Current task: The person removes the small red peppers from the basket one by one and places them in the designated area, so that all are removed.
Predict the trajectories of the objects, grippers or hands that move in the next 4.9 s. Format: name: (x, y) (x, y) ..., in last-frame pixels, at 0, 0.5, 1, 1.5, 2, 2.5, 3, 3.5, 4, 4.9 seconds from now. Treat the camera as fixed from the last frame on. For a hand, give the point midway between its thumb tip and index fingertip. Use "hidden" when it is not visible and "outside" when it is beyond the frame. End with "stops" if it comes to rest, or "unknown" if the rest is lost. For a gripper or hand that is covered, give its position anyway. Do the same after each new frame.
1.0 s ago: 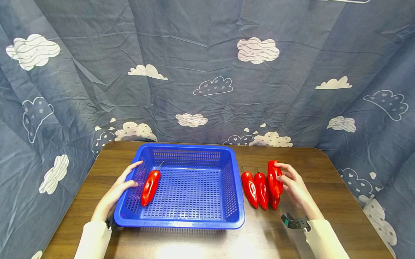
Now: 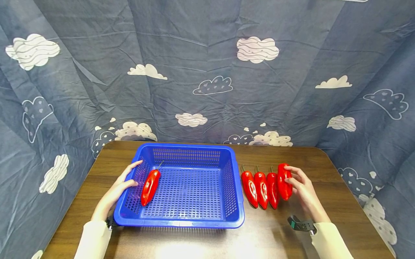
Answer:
right hand: (289, 172) (291, 175) (291, 179) (289, 181) (289, 182) (291, 181) (296, 178) (289, 175) (281, 173) (269, 169)

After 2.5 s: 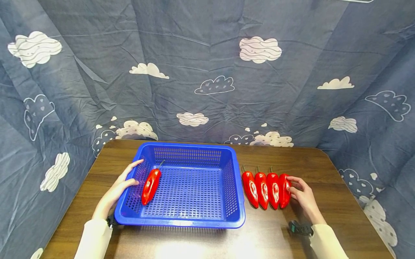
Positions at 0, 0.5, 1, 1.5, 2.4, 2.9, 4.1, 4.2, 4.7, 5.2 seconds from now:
right hand: (292, 182) (297, 179) (290, 176) (282, 173) (270, 170) (262, 167) (236, 163) (234, 164) (221, 166) (212, 166)

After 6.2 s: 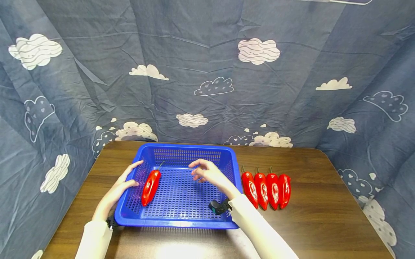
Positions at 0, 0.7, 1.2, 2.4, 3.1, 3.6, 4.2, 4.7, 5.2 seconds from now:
right hand: (198, 169) (189, 172) (183, 176) (168, 182) (163, 184) (161, 185) (165, 183) (164, 183) (160, 184)

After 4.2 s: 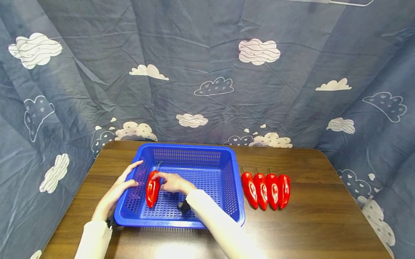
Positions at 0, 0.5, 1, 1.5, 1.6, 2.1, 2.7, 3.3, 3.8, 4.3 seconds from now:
red pepper: (153, 189) (152, 189) (152, 189) (161, 191) (162, 191) (166, 191) (171, 187) (176, 184) (183, 181) (190, 179)
right hand: (164, 183) (164, 183) (160, 184) (165, 187) (166, 187) (170, 185) (174, 180) (178, 176) (186, 173) (193, 171)

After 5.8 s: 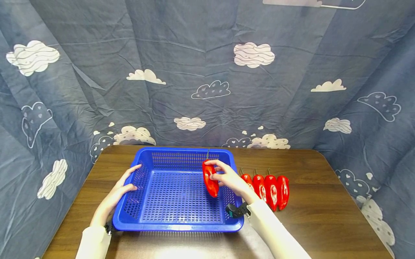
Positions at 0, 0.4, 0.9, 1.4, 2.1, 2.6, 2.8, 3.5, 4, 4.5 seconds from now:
red pepper: (210, 178) (214, 178) (220, 175) (229, 174) (238, 176) (246, 175) (249, 176) (260, 179) (268, 181) (276, 183)
right hand: (214, 170) (218, 169) (224, 166) (232, 165) (242, 166) (250, 167) (253, 167) (264, 169) (273, 171) (279, 171)

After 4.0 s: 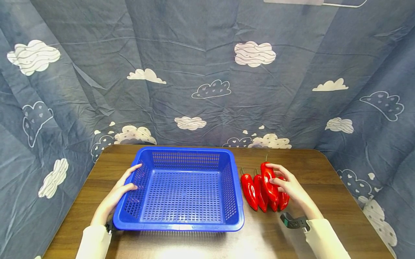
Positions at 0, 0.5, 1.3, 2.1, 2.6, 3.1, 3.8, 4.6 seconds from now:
red pepper: (269, 181) (277, 183) (287, 184) (295, 187) (297, 191) (298, 194) (294, 193) (294, 194)
right hand: (274, 171) (280, 171) (291, 174) (299, 175) (301, 179) (301, 184) (301, 185) (305, 185)

